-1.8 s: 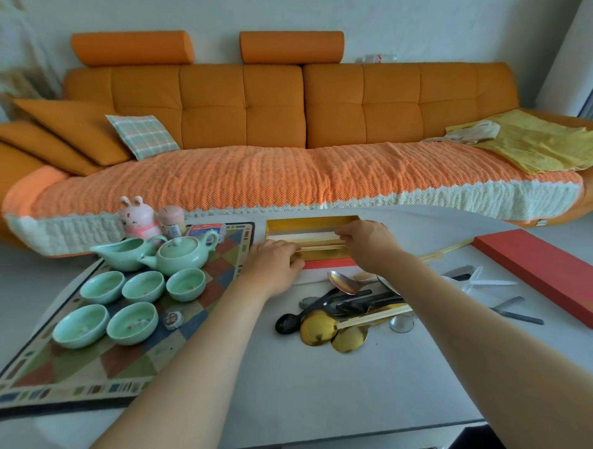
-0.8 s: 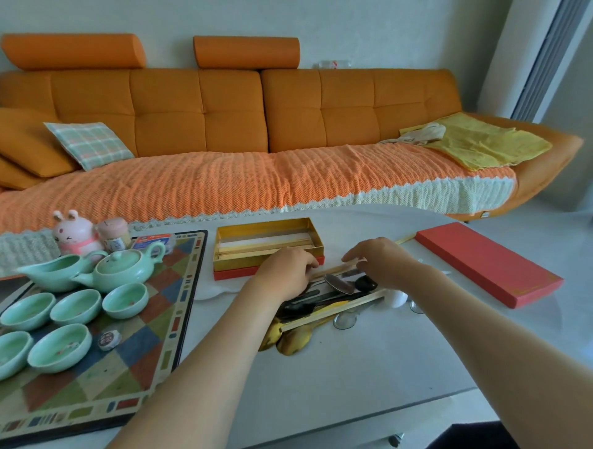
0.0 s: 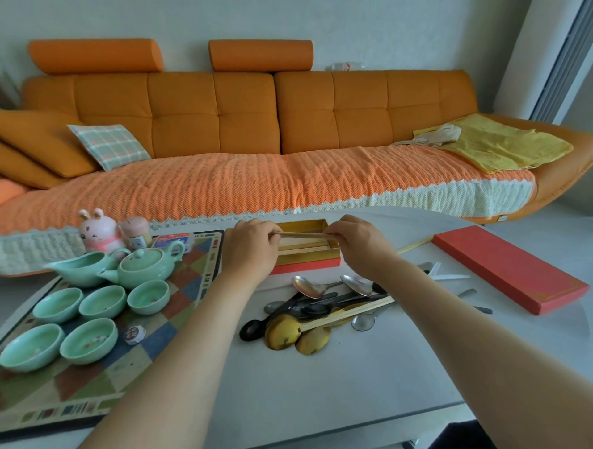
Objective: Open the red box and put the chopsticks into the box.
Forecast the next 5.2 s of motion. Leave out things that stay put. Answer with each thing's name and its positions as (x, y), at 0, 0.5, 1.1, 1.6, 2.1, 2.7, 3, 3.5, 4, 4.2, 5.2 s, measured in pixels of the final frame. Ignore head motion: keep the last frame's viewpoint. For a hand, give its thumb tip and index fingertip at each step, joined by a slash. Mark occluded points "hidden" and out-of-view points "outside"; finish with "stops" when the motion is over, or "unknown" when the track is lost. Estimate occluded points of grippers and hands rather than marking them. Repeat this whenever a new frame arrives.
wooden chopsticks: (304, 235) (286, 246) (305, 244) hidden hidden hidden hidden hidden hidden hidden hidden
wooden chopsticks: (412, 246) (412, 246) (412, 246) (412, 246) (395, 253) (397, 235) (386, 226) (284, 243) (278, 250) hidden hidden
wooden chopsticks: (347, 313) (347, 313) (347, 313) (347, 313) (347, 313) (347, 313) (347, 313) (347, 313) (347, 313) (347, 313) (330, 304)
left hand: (275, 230)/(279, 231) (286, 261)/(278, 246) (303, 254)/(292, 241) (358, 248)/(360, 241) (386, 251)/(381, 245) (378, 242)/(371, 232) (346, 220)/(348, 223) (257, 248)/(260, 233) (273, 267)/(271, 240) (295, 260)/(297, 244) (312, 302)/(314, 305)
right hand: (338, 232)/(326, 232) (313, 235)/(300, 233) (332, 241)/(316, 238) (413, 256)/(389, 247) (393, 248)/(387, 251) (389, 233)/(381, 235) (371, 225)/(362, 224) (318, 234)/(308, 236) (308, 250)/(296, 251) (320, 250)/(304, 253) (347, 291)/(341, 296)

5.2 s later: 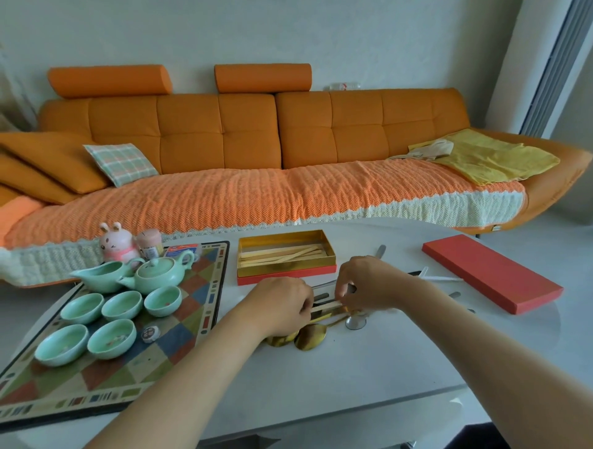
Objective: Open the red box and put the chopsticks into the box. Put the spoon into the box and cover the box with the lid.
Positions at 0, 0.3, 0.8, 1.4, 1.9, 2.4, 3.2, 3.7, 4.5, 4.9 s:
wooden chopsticks: (326, 306) (306, 285) (284, 252) (281, 259) (282, 256) (282, 256) hidden hidden hidden hidden
silver metal spoon: (298, 290) (298, 290) (298, 290) (298, 290) (298, 290) (298, 290) (290, 256) (277, 253) (288, 255) (268, 259)
left hand: (309, 303)/(311, 307) (295, 277)/(293, 281) (259, 262)/(262, 241) (272, 274)/(272, 250) (271, 275)/(268, 249) (271, 267)/(281, 250) (264, 245)/(270, 245) (258, 253)/(259, 235) (276, 268)/(271, 250) (316, 263)/(324, 250)
right hand: (340, 293)/(335, 299) (321, 273)/(317, 277) (318, 244)/(307, 245) (307, 259)/(295, 255) (304, 269)/(295, 264) (307, 260)/(292, 253) (314, 265)/(303, 262) (306, 246)/(294, 247) (317, 255)/(299, 245) (371, 258)/(350, 262)

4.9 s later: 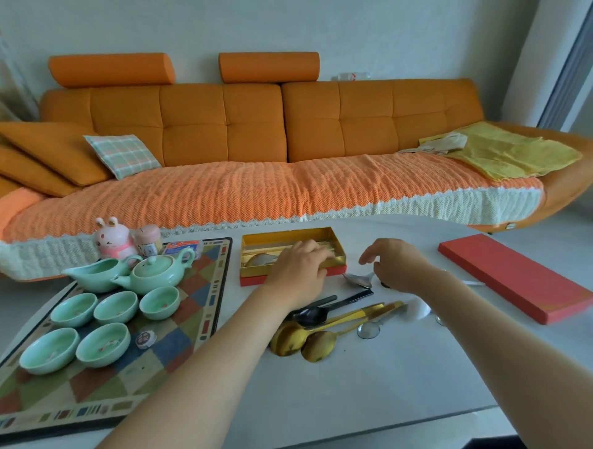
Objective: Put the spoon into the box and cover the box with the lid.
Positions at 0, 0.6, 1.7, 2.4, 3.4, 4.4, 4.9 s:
silver metal spoon: (362, 280) (361, 284) (269, 238) (277, 247) (290, 253) hidden hidden
large dark glossy spoon: (324, 310) (324, 310) (324, 310) (324, 310) (324, 310) (307, 259) (305, 261)
left hand: (324, 265)/(333, 250) (342, 286)/(350, 280) (260, 245)/(263, 234) (272, 249)/(265, 239) (291, 278)/(295, 264) (292, 260)/(291, 271) (290, 274)/(295, 254)
right hand: (383, 259)/(360, 263) (361, 272)/(352, 277) (302, 232)/(293, 236) (303, 247)/(289, 246) (334, 265)/(318, 269) (329, 259)/(318, 257) (335, 249)/(318, 257)

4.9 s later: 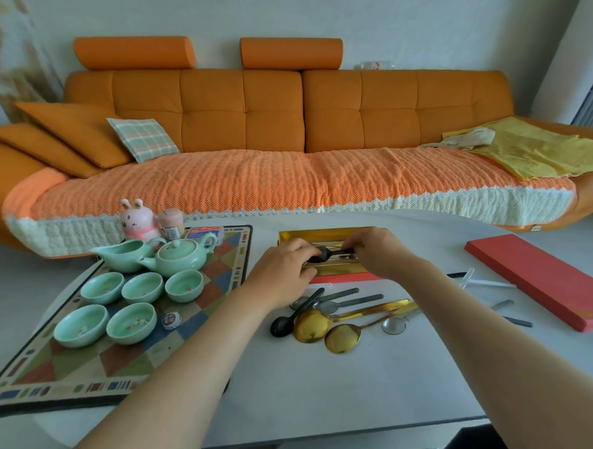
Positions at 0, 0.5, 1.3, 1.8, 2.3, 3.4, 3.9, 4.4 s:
small gray spoon: (326, 298) (326, 298) (326, 298) (324, 301) (324, 291) (333, 254) hidden hidden
black plastic spoon: (293, 317) (293, 317) (293, 317) (305, 296) (303, 289) (284, 305) stops
left hand: (316, 264)/(320, 245) (324, 264)/(319, 244) (331, 299)/(331, 289) (305, 298)/(319, 289) (312, 300)/(316, 278) (327, 266)/(322, 245) (298, 253)/(294, 252) (275, 293)/(279, 286)
right hand: (362, 242)/(342, 249) (359, 242)/(342, 245) (343, 293)/(333, 290) (344, 291)/(339, 296) (342, 289)/(338, 290) (361, 242)/(345, 245) (332, 252)/(319, 256) (303, 284)/(288, 283)

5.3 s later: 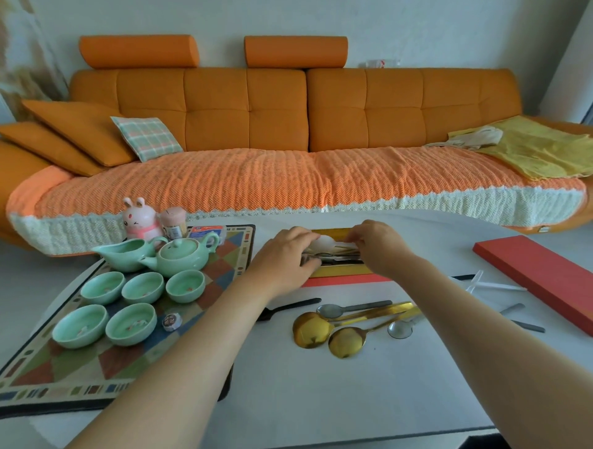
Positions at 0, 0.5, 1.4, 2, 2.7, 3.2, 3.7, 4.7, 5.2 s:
black plastic spoon: (283, 308) (283, 308) (283, 308) (283, 308) (283, 308) (283, 308) (286, 312) (342, 261) hidden
white plastic spoon: (326, 244) (330, 253) (331, 256) (331, 256) (331, 256) (331, 256) (331, 256) hidden hidden
small gray spoon: (347, 308) (347, 308) (345, 311) (336, 253) (341, 251) hidden hidden hidden hidden
left hand: (319, 255)/(318, 231) (332, 266)/(326, 245) (339, 307)/(338, 294) (318, 254)/(324, 237) (333, 275)/(332, 253) (304, 281)/(299, 284) (278, 309)/(279, 306) (332, 277)/(334, 250) (374, 262)/(372, 243)
right hand: (361, 237)/(346, 242) (349, 248)/(335, 255) (349, 301)/(346, 305) (355, 249)/(345, 247) (353, 248)/(359, 264) (324, 279)/(313, 282) (304, 297)/(298, 301) (371, 249)/(350, 258) (424, 245)/(396, 245)

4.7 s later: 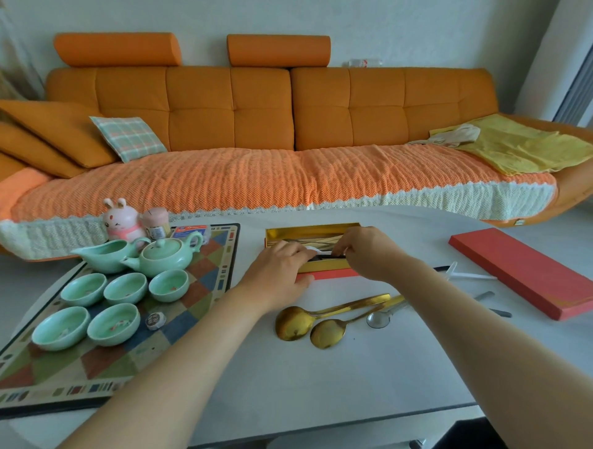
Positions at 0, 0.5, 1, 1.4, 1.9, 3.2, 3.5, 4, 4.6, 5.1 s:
white plastic spoon: (468, 276) (468, 276) (461, 275) (464, 260) (350, 232) (343, 239) (343, 239) (343, 239) hidden hidden
black plastic spoon: (441, 268) (441, 268) (441, 268) (441, 268) (441, 268) (441, 268) (441, 268) (402, 279) (345, 237) (322, 225)
left hand: (314, 272)/(316, 246) (353, 256)/(352, 239) (414, 282)/(410, 264) (391, 266)/(399, 257) (306, 226)/(306, 230) (346, 240)/(344, 227) (390, 268)/(394, 264) (384, 281)/(386, 271) (324, 226)/(329, 224) (312, 236)/(311, 219)
right hand: (351, 245)/(331, 254) (401, 239)/(374, 240) (415, 275)/(401, 270) (388, 265)/(384, 232) (363, 233)/(349, 229) (384, 222)/(367, 230) (417, 268)/(397, 265) (385, 274)/(379, 272) (356, 243)/(346, 238) (358, 229)/(336, 229)

